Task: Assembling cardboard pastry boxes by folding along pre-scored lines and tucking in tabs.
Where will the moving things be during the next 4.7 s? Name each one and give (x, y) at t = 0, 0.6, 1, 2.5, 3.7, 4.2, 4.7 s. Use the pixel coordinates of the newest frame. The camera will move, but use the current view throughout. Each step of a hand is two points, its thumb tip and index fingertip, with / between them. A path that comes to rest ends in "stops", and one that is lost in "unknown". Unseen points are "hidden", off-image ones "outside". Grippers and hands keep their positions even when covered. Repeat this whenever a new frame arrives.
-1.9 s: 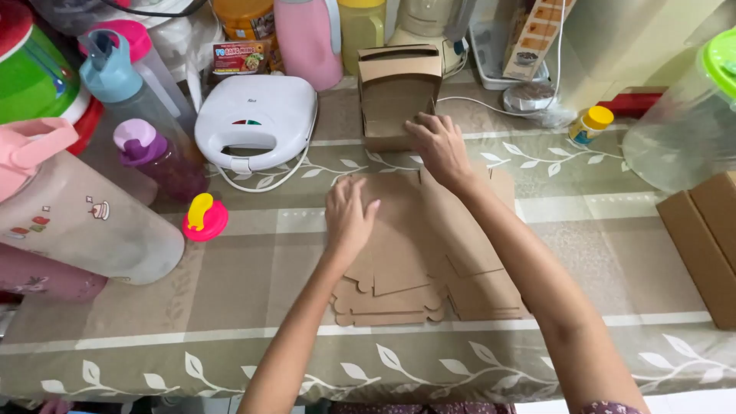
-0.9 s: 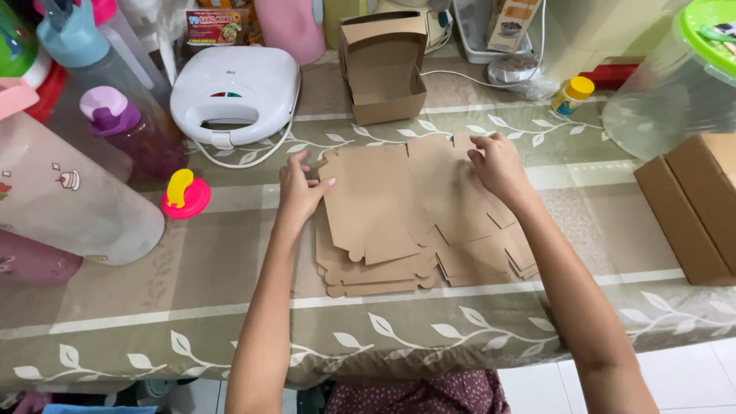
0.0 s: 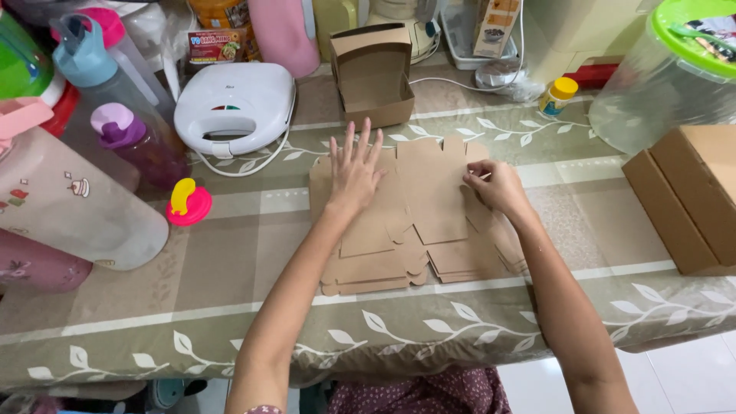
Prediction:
die-cut brown cardboard box blank: (409, 195) (409, 189) (424, 134) (408, 196) (420, 183) (409, 187) (405, 188)
left hand: (385, 169)/(382, 134) (392, 142)/(381, 120) (371, 99)/(365, 92) (393, 255)/(395, 256) (368, 203)/(367, 201) (374, 194)/(355, 160) (395, 222)/(392, 223)
right hand: (466, 181)/(468, 168) (463, 183)/(470, 161) (510, 124)/(513, 102) (417, 263)/(423, 214) (465, 213)/(469, 195) (443, 183)/(466, 150) (437, 214)/(435, 220)

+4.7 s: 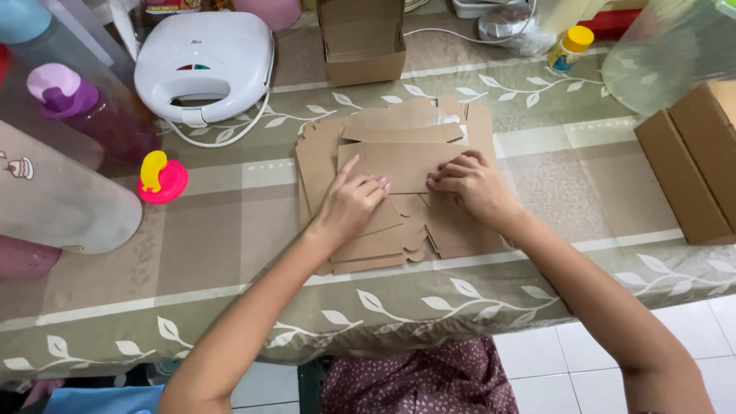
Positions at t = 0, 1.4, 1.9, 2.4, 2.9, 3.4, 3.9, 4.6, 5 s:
die-cut brown cardboard box blank: (401, 153) (416, 133) (406, 141) (406, 147) (405, 134) (405, 146) (398, 150) (395, 149) (392, 134)
left hand: (390, 191)/(387, 192) (380, 156)/(357, 143) (400, 192)/(403, 189) (365, 185)/(363, 184) (347, 175)/(340, 168) (369, 162)/(365, 166) (363, 182)/(353, 134) (354, 204)/(352, 208) (334, 177)/(301, 137)
right hand: (436, 182)/(434, 189) (455, 168)/(470, 139) (431, 179)/(416, 187) (470, 177)/(464, 187) (458, 176)/(470, 160) (456, 162)/(453, 165) (430, 176)/(454, 121) (473, 186)/(468, 194) (451, 179)/(458, 148)

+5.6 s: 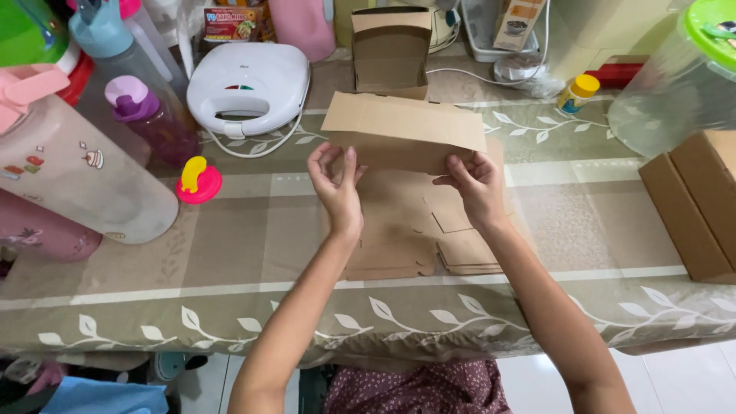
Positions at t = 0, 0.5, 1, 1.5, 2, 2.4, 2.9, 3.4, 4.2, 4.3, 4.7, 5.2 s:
die-cut brown cardboard box blank: (403, 133) (415, 138) (416, 139) (415, 139) (419, 146) (427, 144) (432, 138) (423, 137) (404, 143) (399, 140) (411, 131) (417, 135)
left hand: (349, 149)/(325, 145) (372, 155)/(362, 145) (372, 161)/(376, 157) (376, 162)/(379, 159) (375, 164)/(377, 163) (384, 165)/(386, 163) (361, 162)/(355, 149) (364, 154)/(365, 144) (381, 167)/(381, 164) (379, 169)/(380, 169) (388, 172)/(391, 172) (390, 169)/(391, 176)
right hand: (451, 158)/(451, 161) (463, 155)/(463, 156) (469, 150)/(490, 142) (447, 160)/(472, 139) (453, 165)/(450, 160) (484, 146)/(468, 146) (496, 143)/(488, 128) (467, 163)/(474, 135) (464, 155)/(494, 123) (456, 156)/(473, 130) (442, 167)/(439, 155) (456, 162)/(458, 161)

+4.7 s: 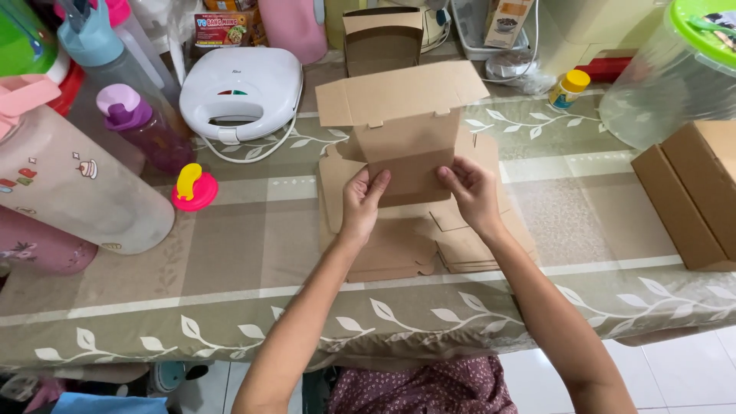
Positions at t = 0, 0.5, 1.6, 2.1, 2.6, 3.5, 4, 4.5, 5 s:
die-cut brown cardboard box blank: (406, 132) (412, 136) (386, 110) (402, 117) (429, 118) (407, 123) (417, 144) (417, 156) (411, 152)
left hand: (385, 173)/(388, 173) (387, 170)/(388, 177) (357, 157)/(352, 146) (390, 178)/(386, 200) (393, 169)/(390, 174) (371, 169)/(376, 184) (382, 175)/(383, 189) (376, 172)/(381, 179) (366, 163)/(368, 163)
right hand: (438, 167)/(435, 155) (452, 161)/(454, 160) (435, 174)/(438, 171) (462, 161)/(470, 137) (461, 164)/(464, 158) (458, 155)/(483, 127) (464, 160)/(467, 139) (465, 156)/(468, 152) (448, 169)/(450, 170)

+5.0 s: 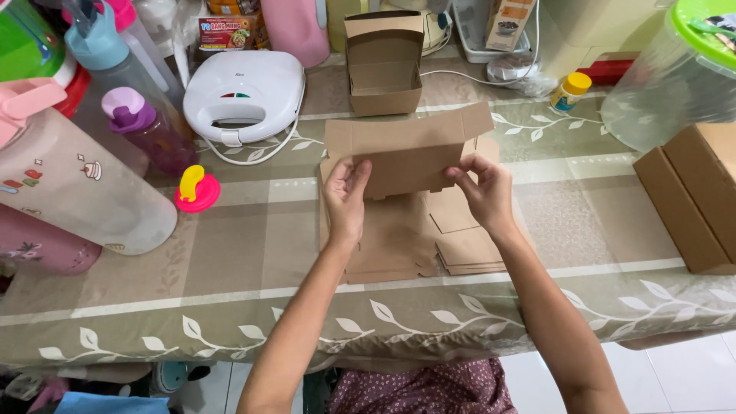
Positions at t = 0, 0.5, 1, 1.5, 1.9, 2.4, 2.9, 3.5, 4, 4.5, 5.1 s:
die-cut brown cardboard box blank: (411, 153) (421, 140) (415, 153) (414, 149) (411, 160) (414, 159) (450, 175) (417, 145) (412, 144) (384, 150) (384, 158)
left hand: (366, 164)/(368, 164) (378, 166)/(322, 136) (361, 164)/(334, 137) (351, 167)/(360, 159) (362, 166)/(373, 165) (381, 173)/(390, 175) (414, 201)/(409, 170) (398, 182)/(394, 174) (401, 184)/(400, 179) (403, 173)/(402, 171) (405, 175)/(402, 171)
right hand: (448, 170)/(450, 171) (451, 165)/(453, 165) (449, 166)/(452, 170) (453, 159)/(469, 145) (466, 159)/(468, 134) (463, 154)/(456, 156) (538, 133)/(526, 137) (431, 175)/(434, 157) (418, 184)/(436, 171) (426, 189)/(412, 184) (427, 187)/(412, 183)

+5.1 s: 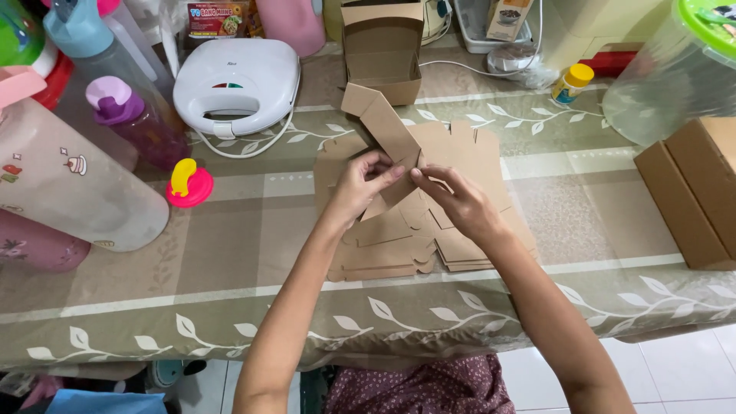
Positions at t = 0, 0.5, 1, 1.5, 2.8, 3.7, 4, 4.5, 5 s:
die-cut brown cardboard box blank: (383, 152) (378, 149) (369, 153) (362, 159) (372, 154) (369, 152) (373, 154) (373, 153) (379, 153)
left hand: (405, 169)/(401, 166) (407, 172)/(410, 172) (414, 145)/(395, 173) (390, 150)/(382, 140) (400, 165)/(392, 160) (401, 169)/(391, 160) (403, 164)/(388, 159) (418, 176)/(406, 170) (430, 185)/(412, 170)
right hand: (427, 182)/(412, 178) (419, 181)/(425, 166) (400, 203)/(421, 164) (410, 204)/(406, 176) (423, 183)/(433, 186) (421, 183)/(431, 182) (418, 185)/(428, 184) (417, 186)/(427, 184) (406, 199)/(419, 154)

